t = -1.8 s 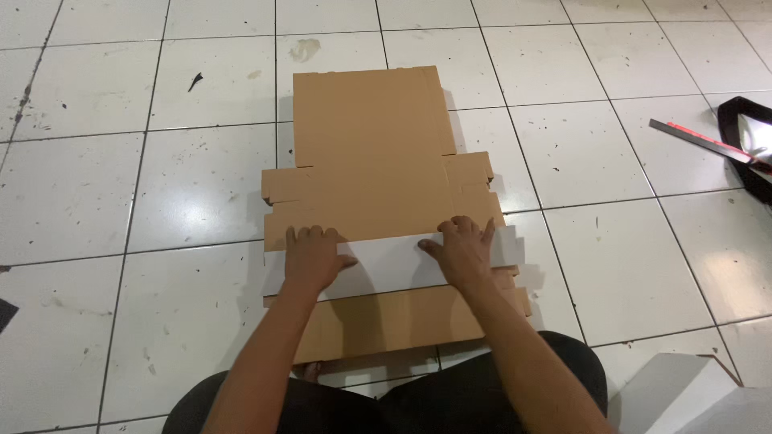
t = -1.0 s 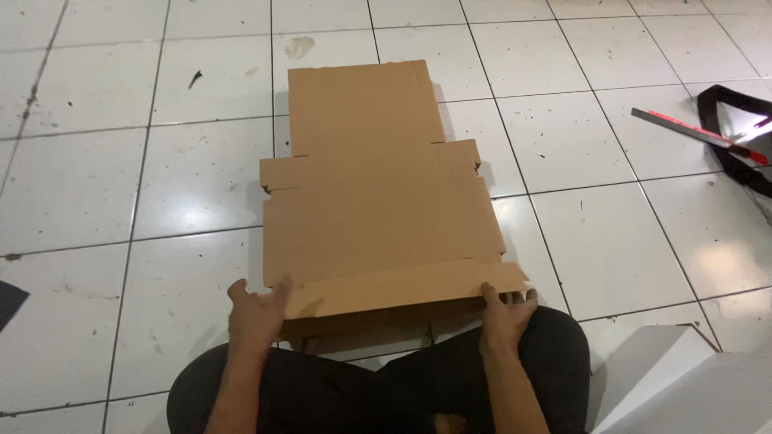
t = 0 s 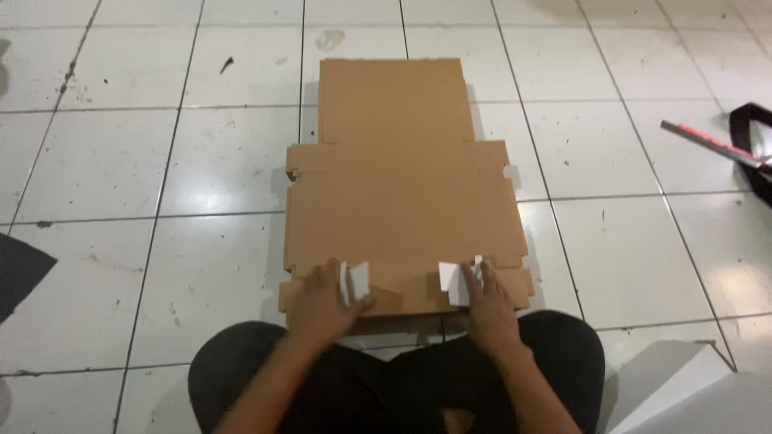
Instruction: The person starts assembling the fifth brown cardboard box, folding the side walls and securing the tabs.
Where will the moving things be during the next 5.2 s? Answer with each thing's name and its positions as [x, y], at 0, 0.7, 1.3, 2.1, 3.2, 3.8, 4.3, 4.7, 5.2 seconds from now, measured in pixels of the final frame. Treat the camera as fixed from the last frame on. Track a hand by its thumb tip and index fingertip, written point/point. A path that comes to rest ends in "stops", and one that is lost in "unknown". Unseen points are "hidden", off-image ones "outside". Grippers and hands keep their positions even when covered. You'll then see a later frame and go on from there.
brown cardboard box blank with white outer side: [398, 184] [400, 183] [382, 175] [397, 201] [409, 190] [397, 195] [404, 191] [404, 190] [396, 199]
left hand: [371, 300]/[342, 276] [333, 294]/[342, 276] [316, 261]/[313, 248] [315, 265]/[279, 252] [359, 260]/[320, 214] [394, 277]/[372, 238] [302, 263]/[290, 217] [363, 335]/[387, 276] [347, 289]/[361, 289]
right hand: [459, 321]/[465, 264] [475, 288]/[472, 269] [467, 221]/[475, 226] [478, 322]/[478, 287] [491, 247]/[499, 238] [439, 278]/[452, 245] [537, 268]/[570, 254] [421, 335]/[419, 293] [471, 316]/[487, 272]

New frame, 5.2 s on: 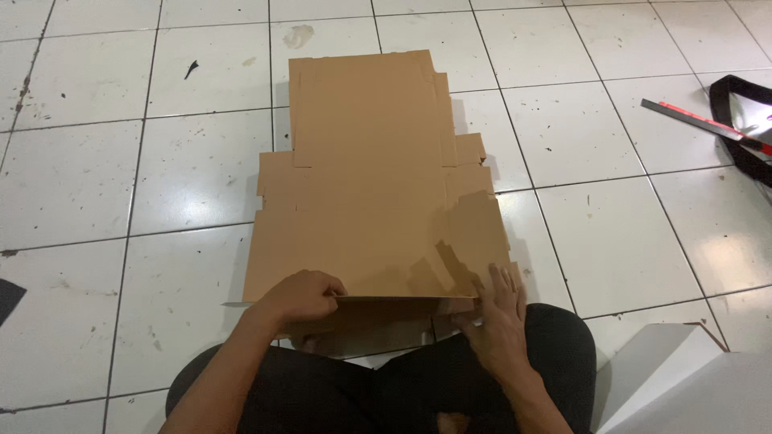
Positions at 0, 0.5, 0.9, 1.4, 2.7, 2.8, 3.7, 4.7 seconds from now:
brown cardboard box blank with white outer side: [374, 205] [371, 205] [376, 203] [379, 237] [377, 250] [383, 238] [379, 206] [375, 211]
left hand: [327, 302]/[344, 300] [280, 265]/[274, 253] [277, 257]/[259, 236] [245, 329]/[261, 291] [260, 291]/[270, 291] [262, 276]/[271, 267] [320, 145]/[280, 140] [300, 188]/[290, 176]
right hand: [458, 320]/[472, 275] [490, 328]/[470, 280] [475, 300]/[449, 280] [553, 320]/[535, 290] [512, 361]/[481, 336] [520, 351]/[486, 320] [438, 141]/[457, 137] [486, 189]/[492, 188]

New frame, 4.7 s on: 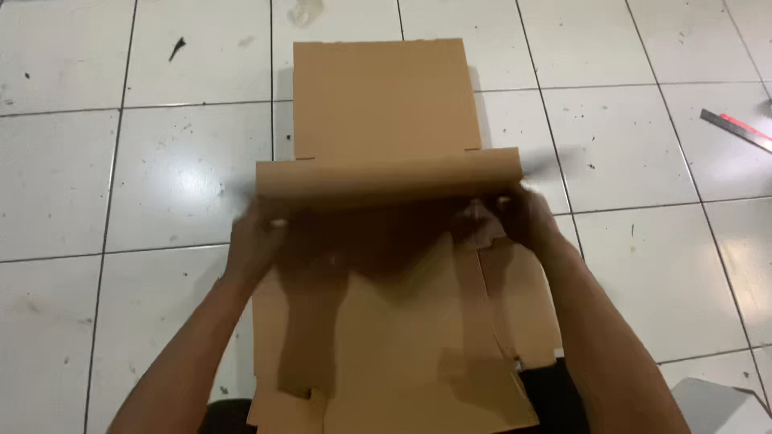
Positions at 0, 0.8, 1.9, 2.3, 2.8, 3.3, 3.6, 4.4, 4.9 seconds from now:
brown cardboard box blank with white outer side: [388, 241] [387, 267] [405, 274] [398, 269] [390, 241] [388, 235] [394, 239] [406, 236] [399, 234]
left hand: [301, 223]/[289, 205] [265, 360]/[245, 326] [290, 365]/[274, 319] [267, 344]/[269, 304] [268, 372]/[267, 329] [285, 329]/[275, 281] [464, 353]/[494, 310] [483, 325]/[508, 303] [479, 331]/[512, 302]
right hand: [516, 214]/[522, 211] [536, 316]/[552, 301] [538, 397]/[561, 349] [525, 431]/[496, 396] [506, 370]/[509, 358] [491, 310]/[493, 313] [497, 312]/[486, 302] [533, 353]/[515, 327] [513, 328]/[504, 311]

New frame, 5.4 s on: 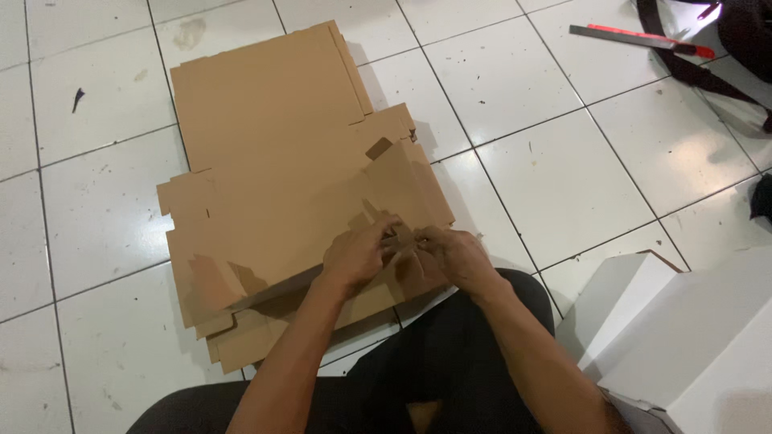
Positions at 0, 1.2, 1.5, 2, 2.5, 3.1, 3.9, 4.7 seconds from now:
brown cardboard box blank with white outer side: [286, 190] [286, 190] [286, 190] [286, 191] [290, 194] [290, 190] [282, 194] [307, 218]
left hand: [376, 248]/[400, 221] [379, 252]/[401, 222] [379, 252]/[399, 223] [382, 258]/[401, 217] [388, 252]/[400, 215] [391, 258]/[401, 244] [305, 280]/[302, 252] [213, 277]/[183, 282]
right hand: [426, 241]/[415, 238] [430, 238]/[420, 237] [419, 237]/[414, 234] [418, 240]/[412, 245] [417, 245]/[413, 255] [396, 251]/[396, 233] [409, 232]/[415, 246] [424, 271]/[432, 268]

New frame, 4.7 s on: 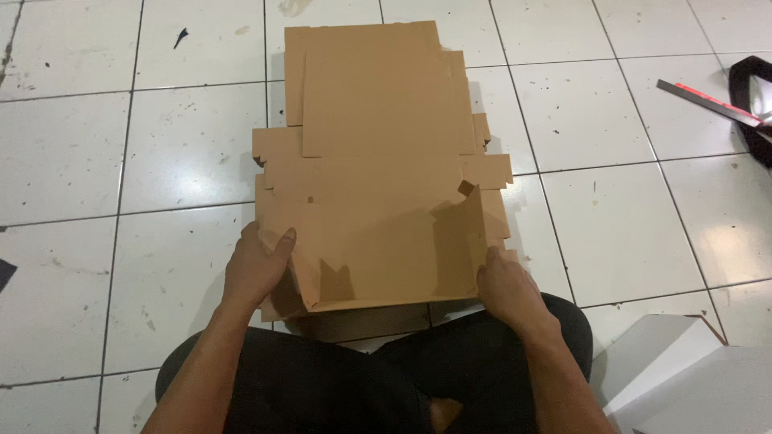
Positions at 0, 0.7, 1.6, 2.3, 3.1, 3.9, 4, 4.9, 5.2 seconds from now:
left hand: [295, 228]/[259, 226] [312, 272]/[305, 247] [301, 288]/[311, 265] [502, 181]/[518, 155] [496, 160]/[492, 149] [445, 173]/[429, 155] [445, 172]/[436, 162] [441, 221]/[441, 220] [455, 226]/[463, 211]
right hand: [485, 275]/[490, 274] [487, 265]/[491, 269] [494, 251]/[483, 230] [493, 221]/[491, 193] [494, 221]/[489, 206] [495, 210]/[494, 185] [496, 208]/[495, 181] [501, 215]/[503, 184] [499, 204]/[496, 201]

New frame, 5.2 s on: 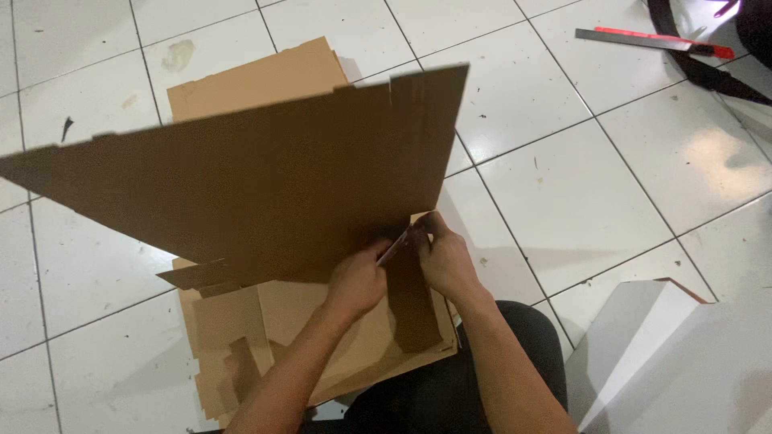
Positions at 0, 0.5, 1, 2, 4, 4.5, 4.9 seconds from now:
left hand: [379, 269]/[389, 245] [390, 245]/[403, 237] [380, 245]/[389, 233] [396, 248]/[412, 229] [393, 259]/[406, 245] [417, 267]/[415, 225] [405, 279]/[409, 242]
right hand: [417, 234]/[417, 228] [430, 230]/[427, 230] [432, 230]/[429, 228] [425, 235]/[420, 231] [421, 236]/[413, 232] [421, 238]/[417, 223] [433, 235]/[428, 225]

